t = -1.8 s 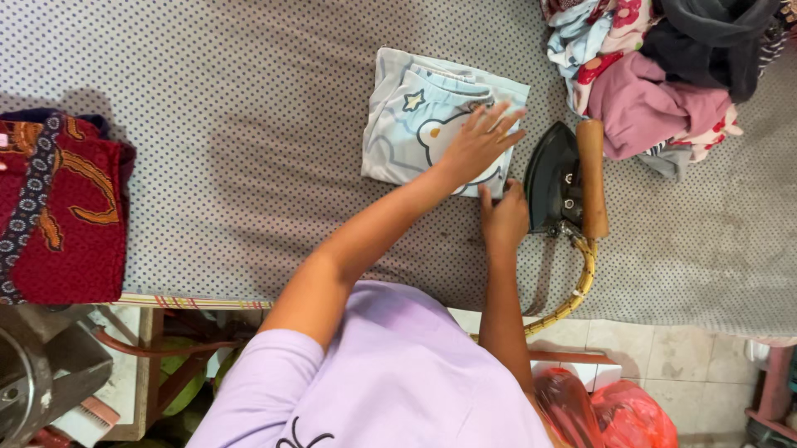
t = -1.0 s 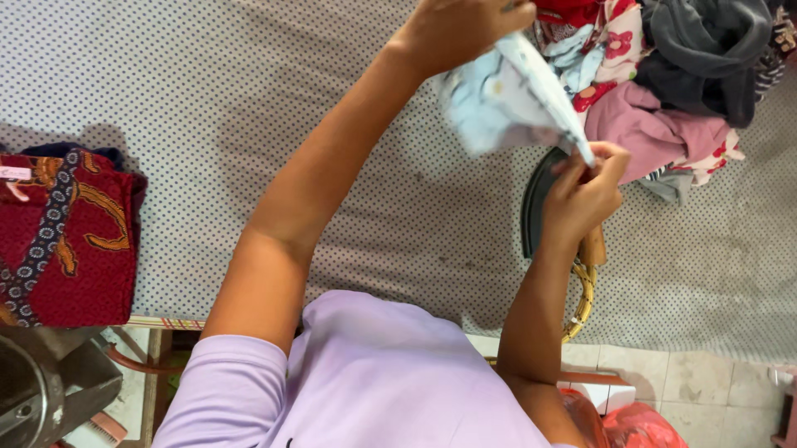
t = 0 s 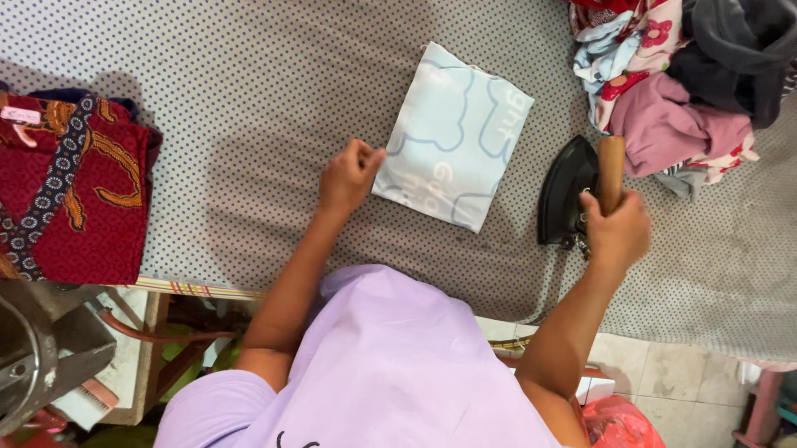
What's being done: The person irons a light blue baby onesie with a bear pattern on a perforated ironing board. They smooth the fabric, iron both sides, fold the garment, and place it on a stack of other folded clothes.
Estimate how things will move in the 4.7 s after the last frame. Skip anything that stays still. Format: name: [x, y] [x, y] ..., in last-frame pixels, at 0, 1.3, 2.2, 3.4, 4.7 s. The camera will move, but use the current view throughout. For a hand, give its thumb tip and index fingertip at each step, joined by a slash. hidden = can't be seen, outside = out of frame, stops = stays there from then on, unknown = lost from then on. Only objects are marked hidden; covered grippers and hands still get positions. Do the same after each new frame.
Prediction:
black iron with wooden handle: [578, 193] [451, 128] [455, 217] [488, 120] [467, 219]
left hand: [383, 151]/[367, 156] [384, 173]/[369, 179] [375, 192]/[369, 190] [448, 53]/[432, 50] [416, 120]/[417, 92]
right hand: [587, 196]/[622, 198] [467, 127]/[480, 110] [457, 236]/[462, 203] [507, 127]/[529, 104] [486, 235]/[492, 210]

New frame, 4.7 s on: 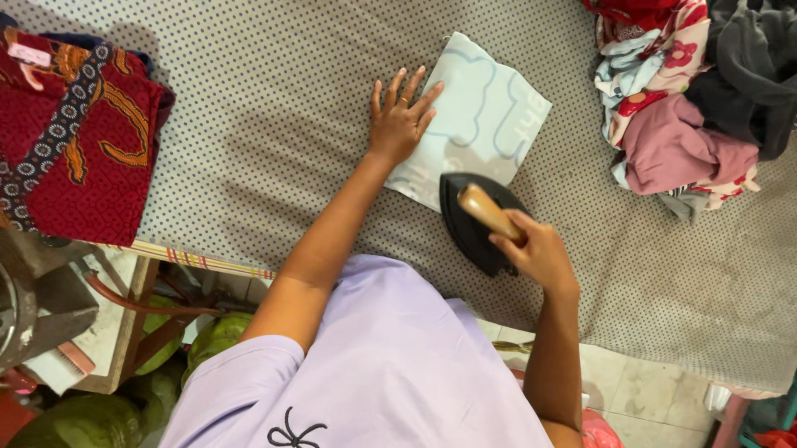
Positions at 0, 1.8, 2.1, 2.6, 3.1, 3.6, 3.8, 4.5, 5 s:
folded light blue bear-print shorts: [467, 127] [610, 71] [500, 138] [493, 143] stops
black iron with wooden handle: [483, 220] [616, 217] [616, 217] [603, 216] [520, 204] [492, 198] [490, 172] [460, 200] [544, 208]
left hand: [435, 114]/[441, 85] [478, 35]/[495, 22] [414, 154]/[425, 153] [442, 170]/[450, 148] [453, 191]/[461, 158] [414, 154]/[399, 145] [410, 150]/[394, 149] [397, 143]/[388, 140] [400, 141]/[390, 137]
right hand: [494, 238]/[502, 214] [610, 172]/[617, 159] [521, 225]/[519, 214] [604, 218]/[627, 227] [528, 222]/[547, 201] [502, 208]/[520, 186] [494, 191]/[512, 168] [461, 218]/[472, 192] [559, 218]/[579, 206]

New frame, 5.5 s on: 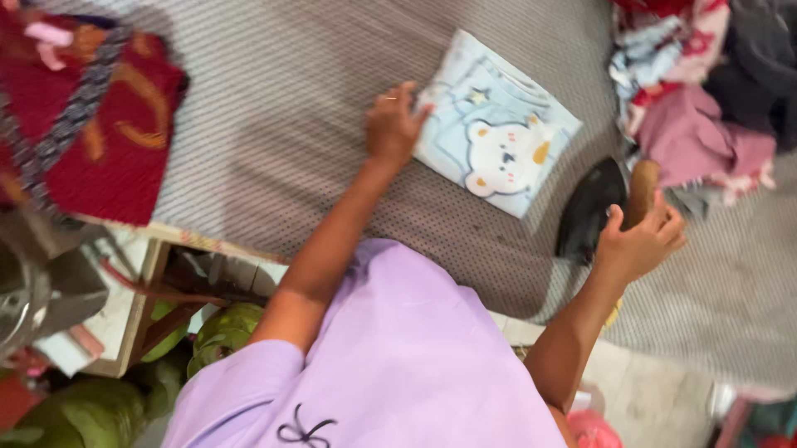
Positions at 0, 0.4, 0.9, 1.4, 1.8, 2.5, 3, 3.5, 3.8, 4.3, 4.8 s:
folded light blue bear-print shorts: [496, 124] [511, 111] [378, 161] outside outside [10, 115] stops
black iron with wooden handle: [603, 212] [573, 246] stops
light blue bear-print shirt: [644, 52] [644, 52] [644, 52] [644, 52] [644, 52] [644, 52] [644, 52] [630, 93] [654, 154] [438, 173] [392, 157]
pale pink garment with red flowers: [697, 44] [697, 44] [697, 44] [697, 44] [697, 44] [697, 44] [697, 44] [697, 44] [697, 44] [697, 44] [578, 82]
left hand: [435, 112]/[414, 91] [462, 106]/[453, 90] [335, 132]/[336, 118] outside outside [252, 136]/[217, 87] [435, 177]/[440, 133] [439, 177]/[444, 141] [480, 196]/[473, 128] [268, 140]/[264, 113] [357, 168]/[330, 118]
right hand: [610, 207]/[648, 197] [530, 153]/[562, 148] [429, 179]/[423, 168] [89, 175]/[88, 145] [97, 204]/[102, 195] [371, 179]/[378, 170] [531, 156]/[544, 147] [654, 92]/[658, 89] [605, 168]/[635, 159] [480, 213]/[522, 161] [522, 122]/[537, 92]

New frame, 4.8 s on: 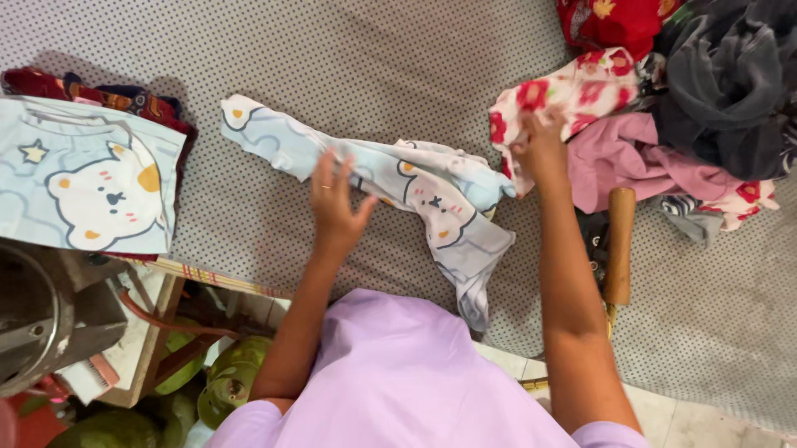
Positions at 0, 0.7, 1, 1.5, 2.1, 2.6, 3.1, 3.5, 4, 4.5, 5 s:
light blue bear-print shirt: [405, 184] [416, 186] [414, 203] [448, 170] [396, 208] [329, 264] [409, 103] [387, 91] [382, 117] [391, 120] [366, 143]
pale pink garment with red flowers: [560, 106] [709, 125] [686, 117] stops
left hand: [373, 201]/[346, 160] [410, 165]/[411, 140] [400, 208]/[405, 171] [390, 168]/[374, 131] [374, 202]/[388, 169] [185, 220]/[147, 180] [308, 22]/outside [272, 172]/[229, 170] [266, 178]/[235, 159] [321, 175]/[298, 146] [250, 221]/[216, 207]
right hand: [516, 145]/[525, 117] [617, 160]/[631, 127] [464, 188]/[473, 168] [559, 124]/[569, 134] [465, 232]/[468, 207] [609, 285]/[620, 257] [563, 26]/outside [490, 188]/[519, 178] [549, 177]/[562, 176] [534, 188]/[536, 176] [510, 225]/[516, 211]

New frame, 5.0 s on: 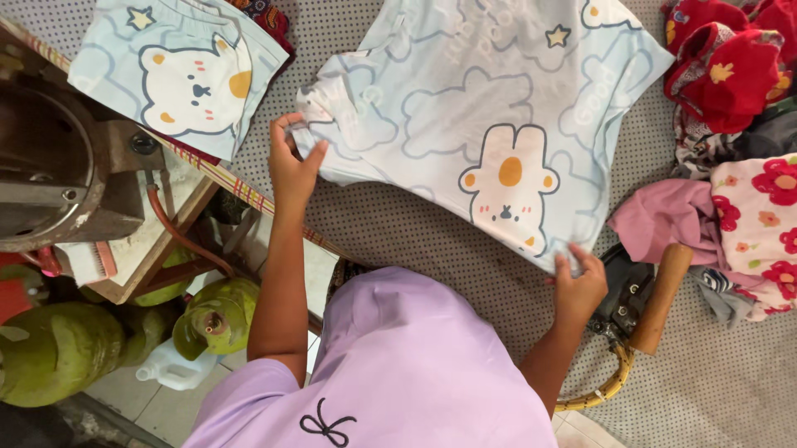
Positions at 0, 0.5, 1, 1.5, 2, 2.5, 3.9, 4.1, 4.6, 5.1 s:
light blue bear-print shirt: [479, 118] [475, 122] [484, 146] [449, 135] [466, 129] [490, 115] [509, 101] [499, 115] [491, 131] [476, 153]
left hand: [326, 144]/[301, 116] [334, 175]/[325, 155] [321, 155]/[330, 131] [310, 100]/[293, 78] [328, 72]/[297, 48] [352, 145]/[367, 119] outside [427, 42]/outside [355, 125]/[350, 102] [305, 164]/[297, 164]
right hand: [560, 257]/[570, 247] [565, 276]/[568, 261] [560, 280]/[570, 266] [560, 203]/[582, 191] [541, 213]/[563, 200] [526, 261]/[533, 246] [695, 99]/[772, 65] [589, 177]/[642, 156] [593, 257]/[598, 265] [582, 273]/[617, 274]

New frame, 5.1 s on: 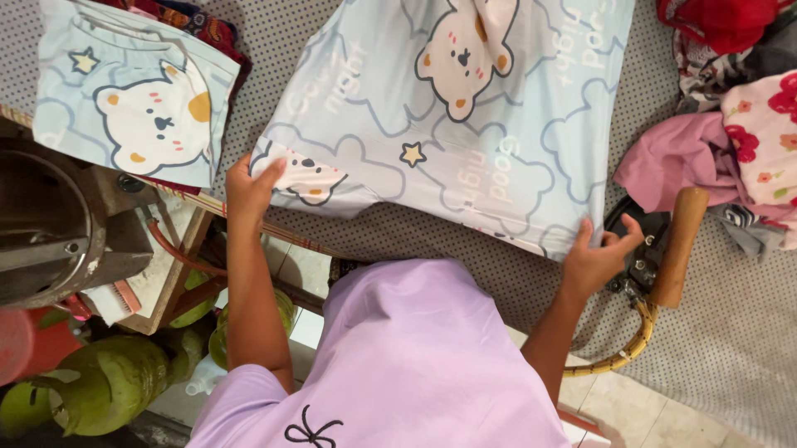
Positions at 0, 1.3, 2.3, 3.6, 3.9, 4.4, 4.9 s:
light blue bear-print shirt: [455, 118] [441, 99] [433, 73] [438, 57] [443, 72] [454, 85] [437, 140]
left hand: [283, 165]/[276, 165] [353, 75]/[355, 54] outside outside outside [401, 78]/[383, 25] [453, 253]/[469, 212]
right hand: [587, 223]/[625, 219] [585, 68]/[599, 41] outside outside [619, 33]/[654, 15] [645, 76]/[684, 75] [592, 195]/[634, 189]

